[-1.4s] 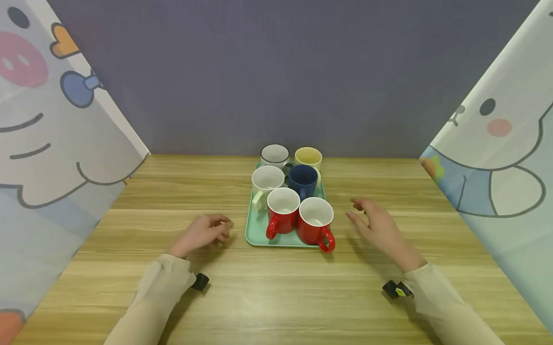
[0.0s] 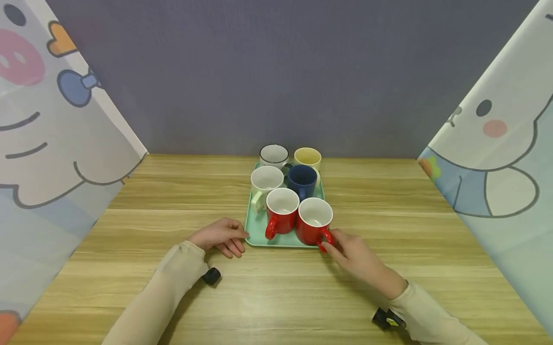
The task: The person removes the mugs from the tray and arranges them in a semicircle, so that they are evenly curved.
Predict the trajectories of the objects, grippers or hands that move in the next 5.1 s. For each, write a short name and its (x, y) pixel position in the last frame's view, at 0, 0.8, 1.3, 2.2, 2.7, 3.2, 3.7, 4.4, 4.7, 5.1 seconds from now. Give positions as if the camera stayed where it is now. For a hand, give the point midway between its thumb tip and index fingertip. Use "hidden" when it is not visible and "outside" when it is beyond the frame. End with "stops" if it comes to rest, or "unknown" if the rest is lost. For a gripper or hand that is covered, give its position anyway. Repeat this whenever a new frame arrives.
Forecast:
large red mug: (314, 220) (315, 221) (318, 220) (334, 206) (342, 200) (348, 198) stops
right hand: (326, 248) (337, 239) (343, 236) (361, 223) (368, 217) (375, 214) (376, 215) (374, 214) stops

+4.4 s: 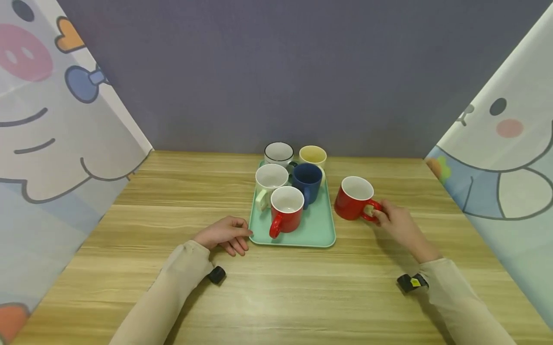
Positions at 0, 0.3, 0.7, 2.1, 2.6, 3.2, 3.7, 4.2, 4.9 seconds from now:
right hand: (380, 215) (379, 214) (379, 211) (329, 213) (312, 213) (307, 216) (312, 215) (317, 211) (324, 210)

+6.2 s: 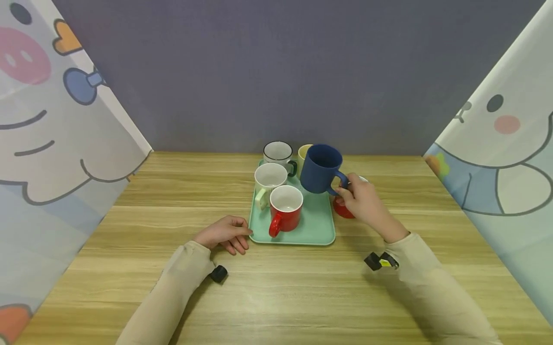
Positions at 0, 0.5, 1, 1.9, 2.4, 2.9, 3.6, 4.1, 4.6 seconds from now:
dark blue mug: (321, 169) (340, 154) (358, 146) (373, 152) (368, 164) (367, 172) stops
right hand: (342, 190) (363, 177) (381, 167) (392, 173) (388, 184) (387, 191) stops

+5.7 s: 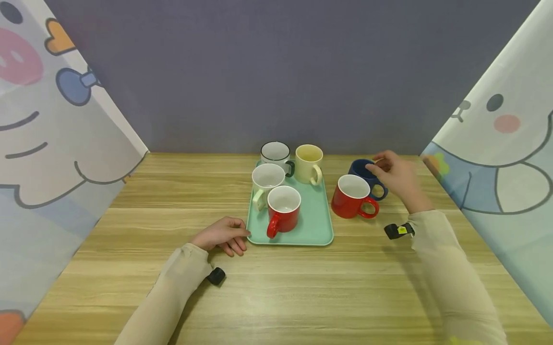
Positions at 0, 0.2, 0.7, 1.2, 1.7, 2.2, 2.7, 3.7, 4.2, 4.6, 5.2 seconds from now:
pale yellow mug: (308, 164) (308, 164) (308, 164) (308, 164) (308, 164) (309, 165) (312, 162) (334, 141) (351, 137) (366, 136) (389, 143)
right hand: (375, 163) (359, 163) (328, 162) (317, 172) (318, 176) (321, 175) (326, 171) (351, 149) (371, 144) (387, 146) (410, 153)

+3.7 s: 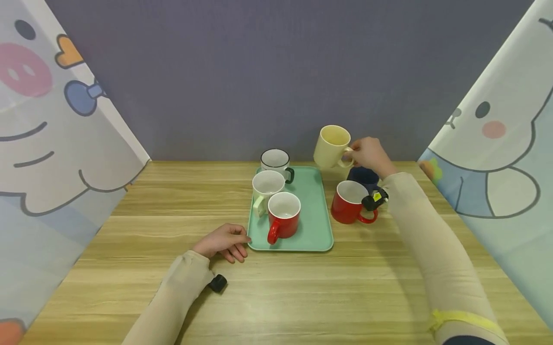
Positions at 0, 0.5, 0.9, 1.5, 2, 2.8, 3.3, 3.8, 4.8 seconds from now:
pale yellow mug: (332, 148) (348, 143) (363, 142) (385, 148) (395, 161) (395, 177) (393, 183) stops
right hand: (349, 154) (368, 150) (383, 151) (406, 158) (417, 169) (416, 187) (414, 194) stops

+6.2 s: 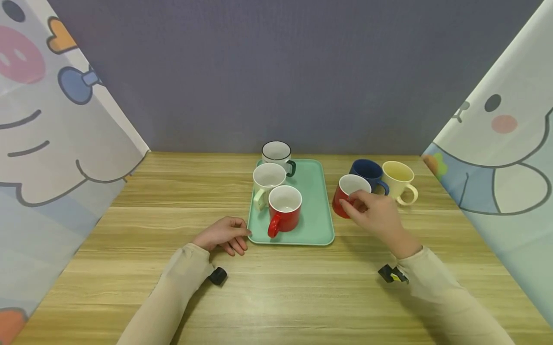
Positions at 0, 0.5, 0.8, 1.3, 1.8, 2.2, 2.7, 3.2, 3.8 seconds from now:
right hand: (349, 204) (303, 231) (283, 239) (270, 240) (274, 239) (293, 238) (312, 220) (317, 218) (320, 220)

